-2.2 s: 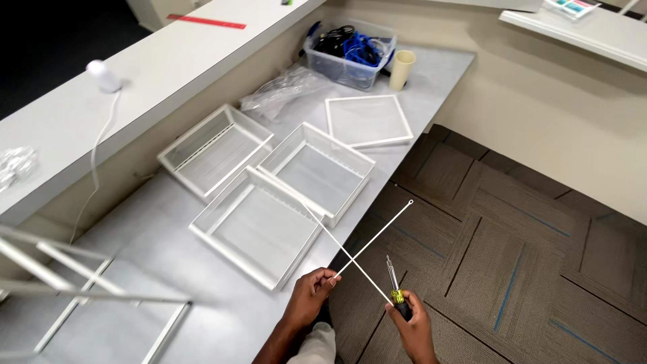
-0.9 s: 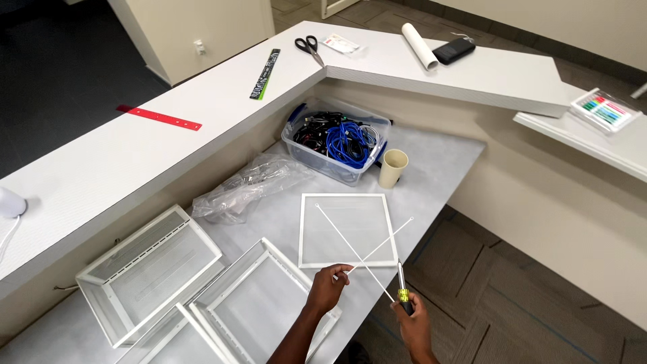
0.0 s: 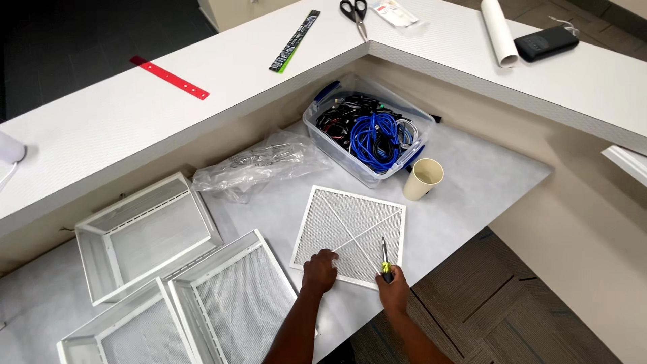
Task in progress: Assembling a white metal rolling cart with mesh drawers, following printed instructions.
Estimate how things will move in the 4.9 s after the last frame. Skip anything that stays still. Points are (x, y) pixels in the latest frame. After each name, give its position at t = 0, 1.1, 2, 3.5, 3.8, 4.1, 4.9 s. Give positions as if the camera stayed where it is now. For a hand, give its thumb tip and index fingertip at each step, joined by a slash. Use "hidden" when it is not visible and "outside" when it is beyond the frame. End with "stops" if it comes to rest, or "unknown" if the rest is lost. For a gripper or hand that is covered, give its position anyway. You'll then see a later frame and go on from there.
white X-shaped cross brace: (354, 239) (319, 257) stops
yellow and black screwdriver: (386, 267) outside outside outside outside outside outside
left hand: (331, 269)/(338, 257) outside outside outside outside outside outside
right hand: (377, 273)/(386, 267) outside outside outside outside outside outside

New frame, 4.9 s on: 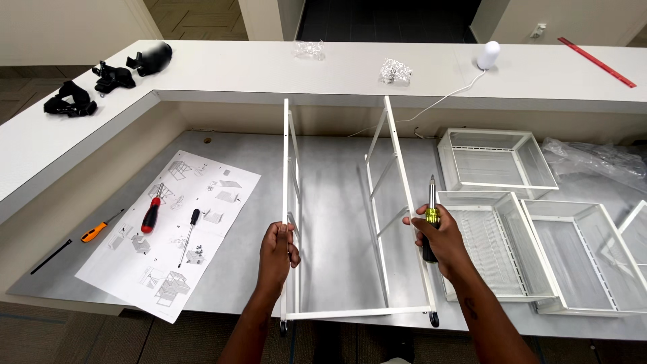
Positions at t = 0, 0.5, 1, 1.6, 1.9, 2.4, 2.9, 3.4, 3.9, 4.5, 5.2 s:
yellow and black screwdriver: (432, 215) (416, 188) (419, 219) (417, 276) (420, 271) (424, 265) stops
white metal cart frame: (344, 217) (343, 210) (330, 202) (329, 198) (329, 198) (329, 196) (326, 195) (332, 195) (338, 195) (344, 192) (346, 191)
small black caster wheel: (435, 320) (431, 276) (413, 261) (408, 264) (408, 264) (409, 260) (405, 271) (407, 266) (408, 267) stops
small black caster wheel: (283, 328) (292, 297) (280, 283) (280, 272) (280, 265) stops
left hand: (282, 225)/(294, 232) (286, 211)/(296, 214) (275, 201)/(283, 202) (303, 211)/(296, 194) (384, 247)/(390, 228) (401, 253)/(410, 242) (398, 253)/(409, 239) (399, 252)/(413, 237) (403, 253)/(411, 245) (407, 254)/(414, 245) (409, 256)/(415, 247)
right hand: (414, 221)/(419, 215) (400, 193)/(403, 189) (416, 219)/(412, 216) (419, 285)/(418, 270) (424, 279)/(415, 270) (423, 252)/(405, 254) (412, 248)/(402, 265) (415, 248)/(405, 262) (413, 248)/(404, 262) (413, 250)/(405, 268) (413, 255)/(404, 271)

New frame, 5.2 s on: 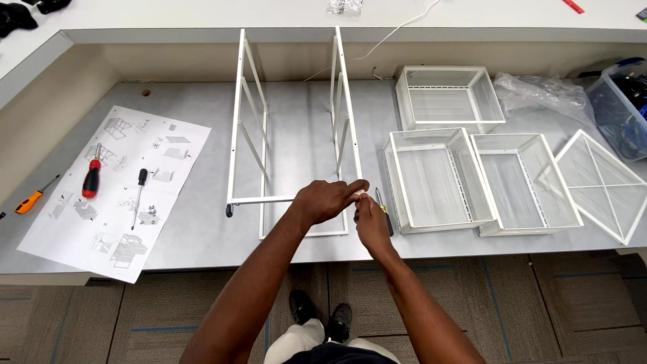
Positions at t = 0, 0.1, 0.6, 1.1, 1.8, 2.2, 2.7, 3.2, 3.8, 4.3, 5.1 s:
small black caster wheel: (358, 210) (358, 210) (362, 255) (343, 271) (238, 263) (170, 255) (140, 243) (133, 238) stops
small black caster wheel: (229, 210) (229, 210) (229, 210) (229, 210) (229, 210) (229, 210) (229, 210) (229, 210) (221, 225) (225, 226) (226, 229)
left hand: (357, 196)/(364, 187) (357, 197)/(364, 188) (358, 194)/(361, 189) (341, 242)/(345, 232) (255, 263)/(250, 256) (186, 256)/(176, 252) (149, 245)/(144, 244) (197, 229)/(193, 222) (247, 163)/(253, 177) stops
right hand: (364, 196)/(356, 212) (364, 196)/(357, 212) (363, 255)/(358, 271) (345, 264)/(339, 273) (253, 255)/(249, 255) (227, 265)/(229, 261) (242, 256)/(239, 255) (249, 220)/(241, 219) (246, 201)/(232, 221) (247, 207)/(236, 223) (253, 211)/(241, 225)

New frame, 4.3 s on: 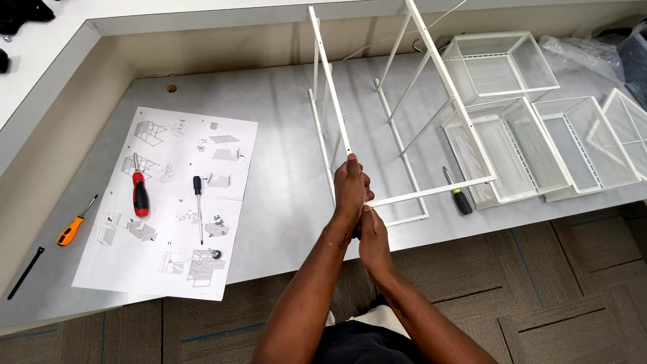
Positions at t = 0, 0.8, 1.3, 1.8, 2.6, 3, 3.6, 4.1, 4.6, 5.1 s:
white metal cart frame: (391, 121) (397, 123) (400, 125) (402, 129) (402, 132) stops
small black caster wheel: (358, 231) (362, 233) (367, 237) (369, 237) (380, 232) (386, 234) (388, 236) (392, 239) (397, 241) (398, 238)
left hand: (350, 155)/(359, 172) (356, 154)/(365, 171) (359, 155)/(370, 173) (361, 158)/(369, 177) (416, 214)/(395, 213) (422, 217)/(400, 216) (422, 219)/(402, 218) (425, 221)/(404, 218) stops
right hand: (365, 207)/(354, 225) (373, 210)/(362, 226) (377, 212)/(366, 229) (378, 216)/(369, 232) (379, 221)/(375, 233) (387, 227)/(382, 244) (389, 230)/(384, 250) (392, 235)/(387, 253) (393, 241)/(391, 253) (392, 235)/(390, 245)

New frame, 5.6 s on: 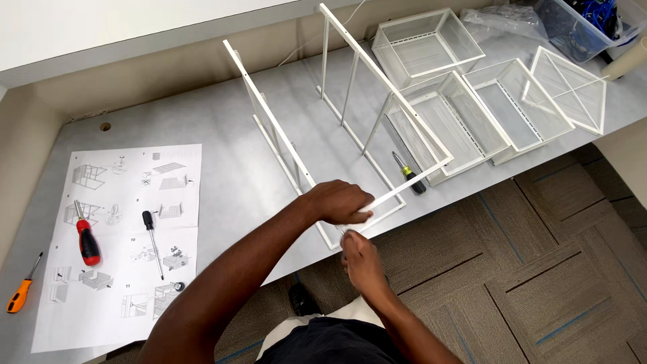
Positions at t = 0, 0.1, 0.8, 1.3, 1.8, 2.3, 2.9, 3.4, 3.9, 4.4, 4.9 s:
yellow and black screwdriver: (407, 171) (407, 171) (407, 171) (407, 171) (407, 171) (407, 171) (407, 171) (407, 171) (407, 168) (406, 184) (363, 260)
white metal cart frame: (333, 131) (327, 117) (333, 121) stops
small black caster wheel: (345, 235) (354, 262) (314, 261) (255, 273) (176, 302) (175, 291) stops
left hand: (367, 211)/(354, 210) (349, 199)/(336, 196) (313, 245)/(312, 242) (261, 274)/(259, 269) (178, 298)/(174, 301) (173, 294)/(171, 296) (267, 276)/(264, 268) (280, 280)/(274, 272) (307, 303)/(301, 293) (319, 294)/(316, 287) (341, 248)/(352, 245)
right hand: (348, 241)/(348, 258) (355, 261)/(356, 275) (321, 253)/(316, 256) (258, 271)/(248, 266) (290, 266)/(288, 268) (305, 268)/(300, 273) (345, 264)/(341, 267) (400, 218)/(402, 212) (409, 193)/(415, 176) (406, 202)/(406, 204) (374, 286)/(367, 275)

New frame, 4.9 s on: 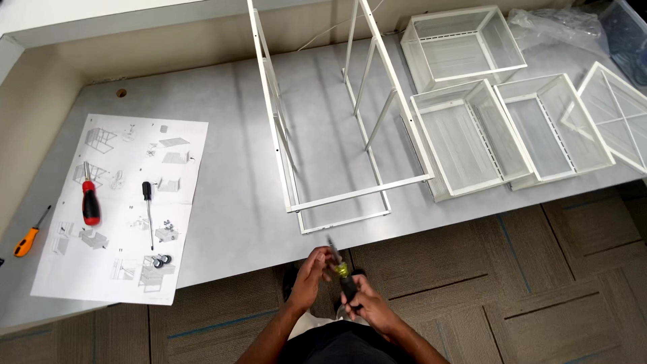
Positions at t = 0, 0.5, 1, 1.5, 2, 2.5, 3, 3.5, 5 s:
yellow and black screwdriver: (343, 270) (318, 275) (313, 267) (310, 261) (300, 253) (306, 251) (311, 249) stops
left hand: (320, 254)/(335, 252) (314, 241)/(328, 231) (309, 226)/(314, 218) (307, 222)/(310, 217) (286, 196)/(300, 199) stops
right hand: (350, 297)/(346, 284) (324, 290)/(311, 286) (321, 280)/(313, 285) (320, 276)/(312, 277) (313, 262)/(294, 267) (304, 265)/(306, 266) (326, 256)/(305, 261) (305, 258)/(313, 257) (306, 262)/(323, 242)

